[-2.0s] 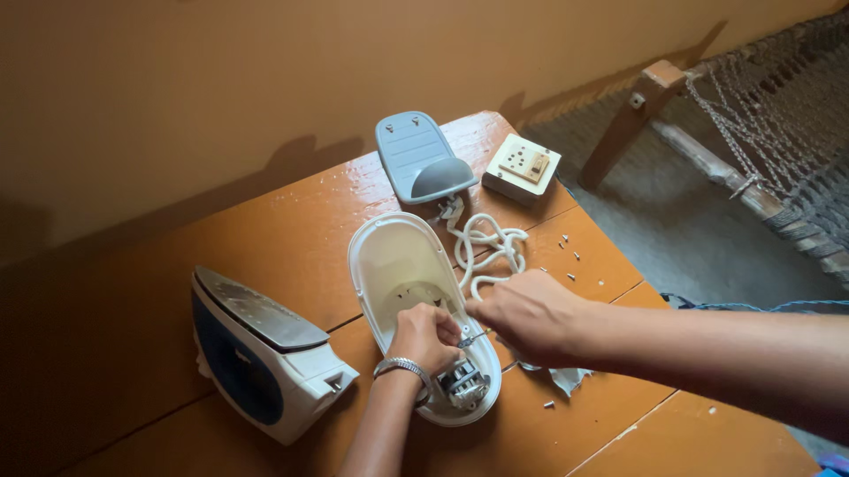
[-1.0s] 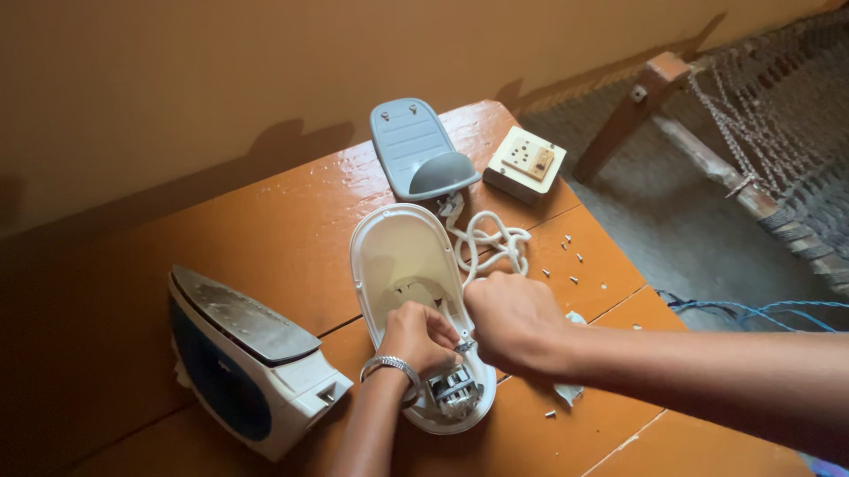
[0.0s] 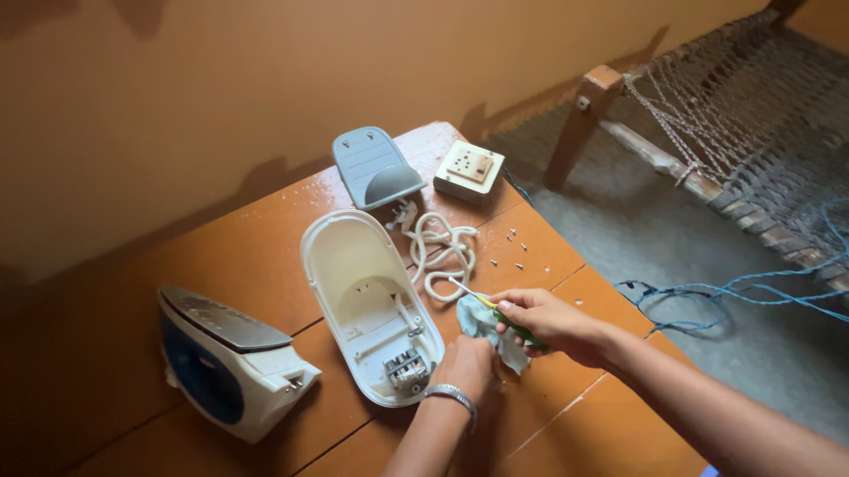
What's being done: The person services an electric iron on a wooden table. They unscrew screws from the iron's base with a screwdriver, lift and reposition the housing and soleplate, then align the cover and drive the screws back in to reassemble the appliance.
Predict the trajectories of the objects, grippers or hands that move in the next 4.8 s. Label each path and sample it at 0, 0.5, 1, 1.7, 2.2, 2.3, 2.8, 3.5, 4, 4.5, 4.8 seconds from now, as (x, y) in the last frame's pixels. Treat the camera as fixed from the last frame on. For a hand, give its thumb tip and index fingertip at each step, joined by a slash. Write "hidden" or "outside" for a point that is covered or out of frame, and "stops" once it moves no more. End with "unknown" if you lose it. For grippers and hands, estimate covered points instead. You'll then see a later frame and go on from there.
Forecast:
green and yellow screwdriver: (496, 309) (496, 295) (451, 283) (441, 312) (433, 321) (431, 320) (425, 322) (435, 318) (437, 312) (441, 302) (435, 305)
small silver screw: (476, 357) (451, 329) (426, 300) (420, 332) (417, 336) (417, 337) hidden hidden hidden (413, 330) (415, 334)
left hand: (496, 388)/(491, 374) (494, 349)/(498, 342) (426, 303)/(412, 290) (418, 337)/(413, 341) (414, 345)/(415, 343) (414, 346)/(416, 342) (415, 344)/(419, 342) (415, 345)/(419, 341) (413, 343)/(417, 335) stops
right hand: (502, 305)/(486, 310) (480, 302)/(487, 302) (435, 302)/(438, 302) (429, 330)/(435, 327) (425, 338)/(430, 332) (426, 338)/(431, 331) (425, 339)/(431, 328) (425, 339)/(437, 337) (424, 333)/(436, 333) (461, 292)/(442, 293) (449, 300)/(439, 298)

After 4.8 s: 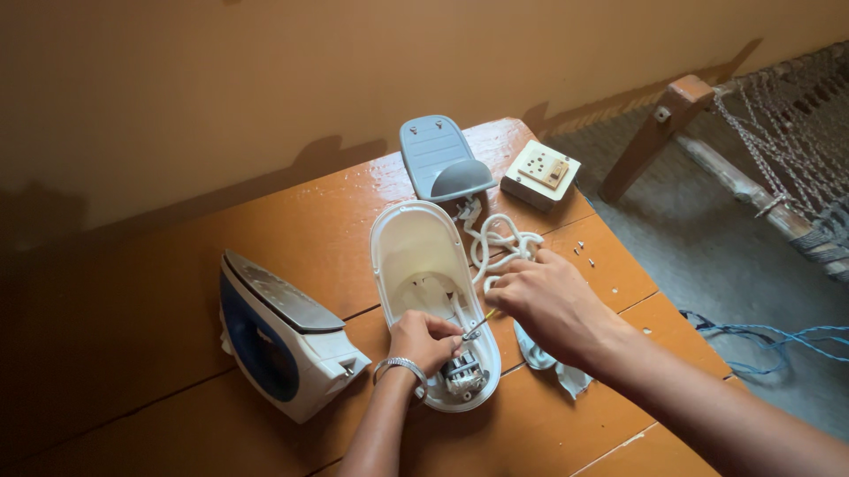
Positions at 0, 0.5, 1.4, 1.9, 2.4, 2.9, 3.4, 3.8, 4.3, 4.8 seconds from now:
green and yellow screwdriver: (494, 311) (484, 317) (480, 312) (479, 313) (482, 313) (476, 300) hidden hidden hidden hidden
left hand: (456, 340)/(461, 332) (456, 341)/(460, 333) (457, 343)/(460, 335) (458, 343)/(461, 335) (478, 336)/(469, 302) (473, 315)/(467, 307) (475, 304)/(474, 295) (485, 304)/(496, 297) (487, 290)/(484, 292) (483, 310)/(491, 290)
right hand: (510, 309)/(499, 304) (504, 316)/(498, 318) (492, 305)/(501, 306) (494, 307)/(493, 307) (501, 310)/(499, 307) (483, 301)/(479, 296) (450, 299)/(491, 301) (488, 301)/(493, 292) (473, 296)/(515, 299) (496, 289)/(496, 283)

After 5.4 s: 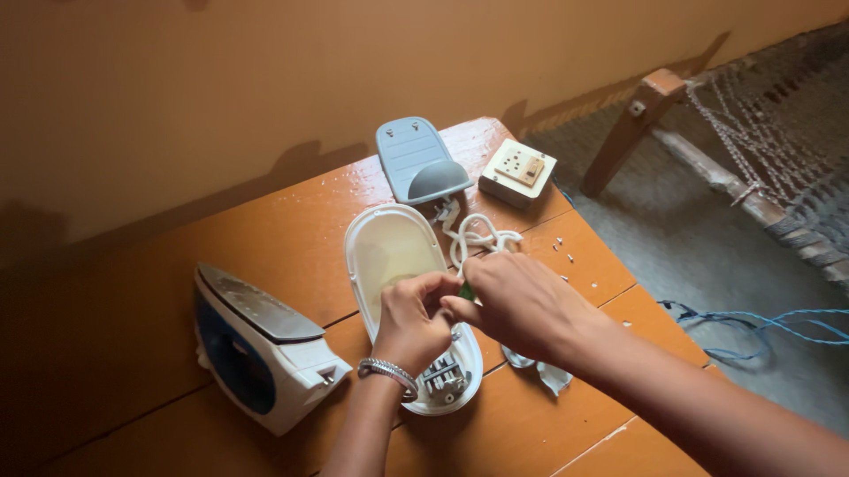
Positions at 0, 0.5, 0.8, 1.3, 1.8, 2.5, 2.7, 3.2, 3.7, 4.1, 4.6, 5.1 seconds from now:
green and yellow screwdriver: (467, 291) (463, 288) (460, 286) hidden hidden hidden hidden (474, 325) (496, 326) (498, 321) (497, 324) (478, 325)
white oval plastic housing: (413, 309) (413, 309) (413, 309) (413, 309) (413, 309) (413, 309) (414, 310) (423, 290) (442, 288) (435, 288) stops
left hand: (453, 303)/(464, 289) (470, 327)/(472, 303) (464, 307)/(459, 298) (453, 307)/(468, 283) (464, 298)/(470, 299) (407, 306)/(376, 286) (384, 325)/(340, 318) (419, 287)/(374, 291) (439, 300)/(403, 291) (434, 302)/(398, 294) stops
right hand: (449, 307)/(483, 298) (449, 305)/(472, 305) (429, 298)/(470, 295) (456, 306)/(450, 295) (446, 294)/(490, 303) (487, 325)/(494, 327) (498, 328)/(500, 323) (506, 336)/(506, 325) (496, 319)/(523, 346) (496, 333)/(505, 309) (485, 313)/(519, 335) (491, 341)/(501, 326)

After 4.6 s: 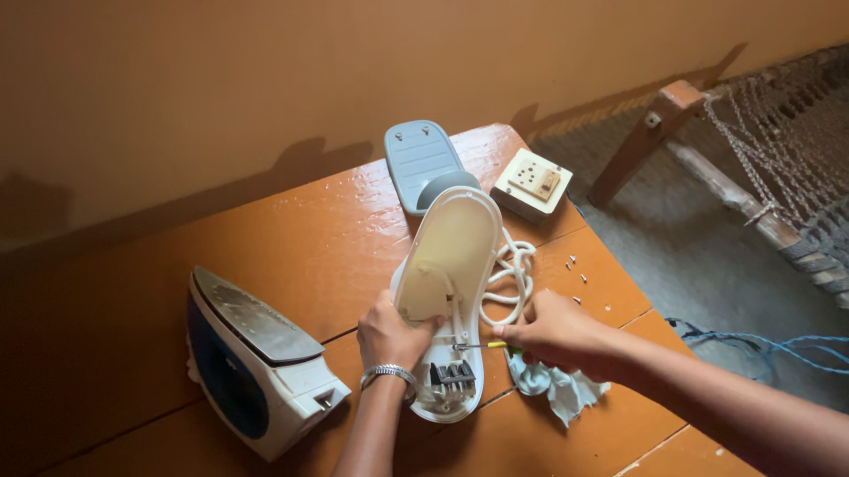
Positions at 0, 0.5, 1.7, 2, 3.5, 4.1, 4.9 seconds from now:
green and yellow screwdriver: (504, 344) (485, 345) (504, 346) (501, 344) (499, 351) (497, 350) (482, 357)
right hand: (492, 332)/(527, 357) (497, 363)/(509, 347) (495, 355)/(516, 351) (521, 360)/(504, 342) (499, 361)/(506, 350) (491, 358)/(506, 345) (482, 357)/(498, 366)

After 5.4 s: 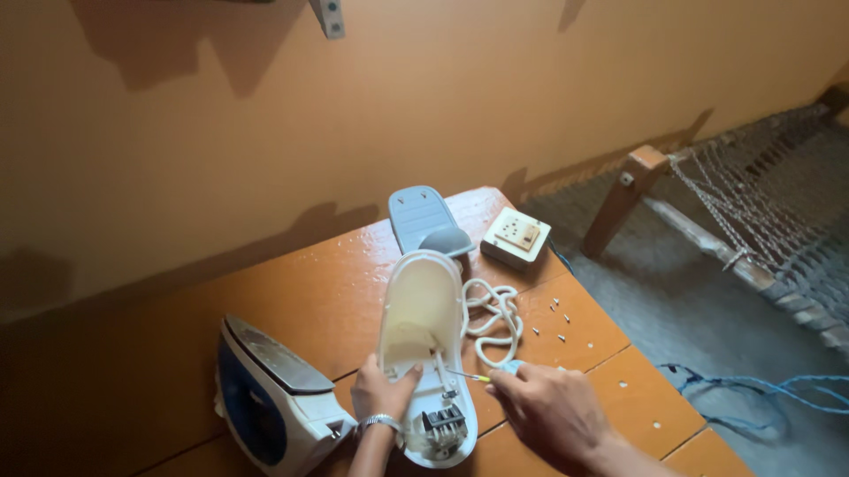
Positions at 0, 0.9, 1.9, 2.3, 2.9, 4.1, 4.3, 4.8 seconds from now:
green and yellow screwdriver: (487, 379) hidden (587, 432) stops
grey-blue plastic cover: (427, 223) (427, 223) (425, 228) (424, 228) (432, 241) (379, 330) (378, 333) (383, 337)
left hand: (420, 368)/(392, 364) (398, 369)/(371, 353) (367, 289)/(376, 299) (370, 287)/(380, 299) (362, 285)/(365, 291) (350, 299)/(344, 313) stops
right hand: (492, 394)/(496, 385) (559, 397)/(565, 389) (452, 272)/(433, 245) (466, 270)/(451, 258) (466, 338)/(452, 293) (483, 403)/(446, 366) (474, 405)/(445, 364) (451, 373)/(466, 359)

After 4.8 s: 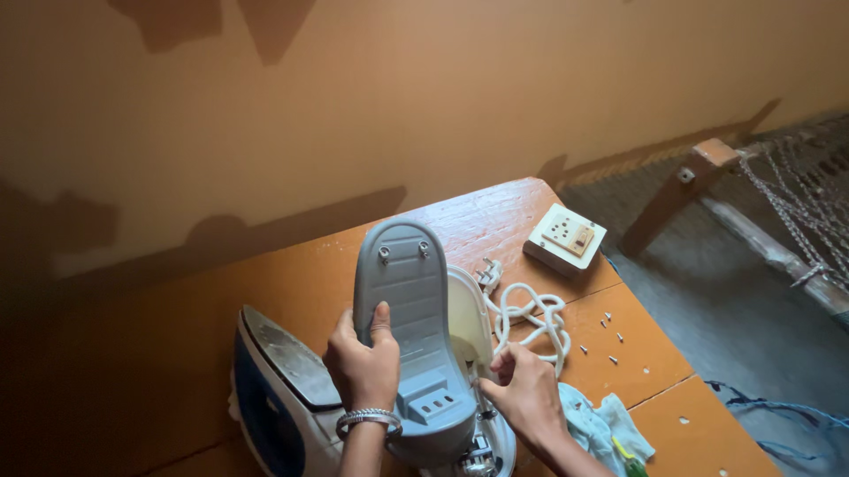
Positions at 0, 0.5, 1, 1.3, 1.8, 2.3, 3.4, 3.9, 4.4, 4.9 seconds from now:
white oval plastic housing: (471, 371) (471, 371) (471, 371) (471, 371) hidden hidden hidden outside (476, 433) (461, 386)
grey-blue plastic cover: (413, 344) (412, 349) (397, 334) (432, 338) (450, 365) (448, 368) (445, 370) (446, 372) (449, 349) (443, 333)
left hand: (383, 302)/(375, 314) (383, 308)/(376, 316) (367, 302)/(364, 320) (403, 302)/(402, 322) (416, 323)/(425, 327) (417, 330)/(409, 339) (443, 393)/(401, 364) (447, 400)/(391, 374) (437, 373)/(447, 376) (430, 361)/(444, 355)
right hand: (480, 381)/(498, 367) (479, 383)/(496, 375) (502, 352)/(505, 356) (486, 341)/(480, 346) (466, 435)/(474, 364) (460, 446)/(480, 356) (460, 448)/(477, 370) (460, 446)/(468, 366) (507, 358)/(498, 375) (508, 388)/(497, 353)

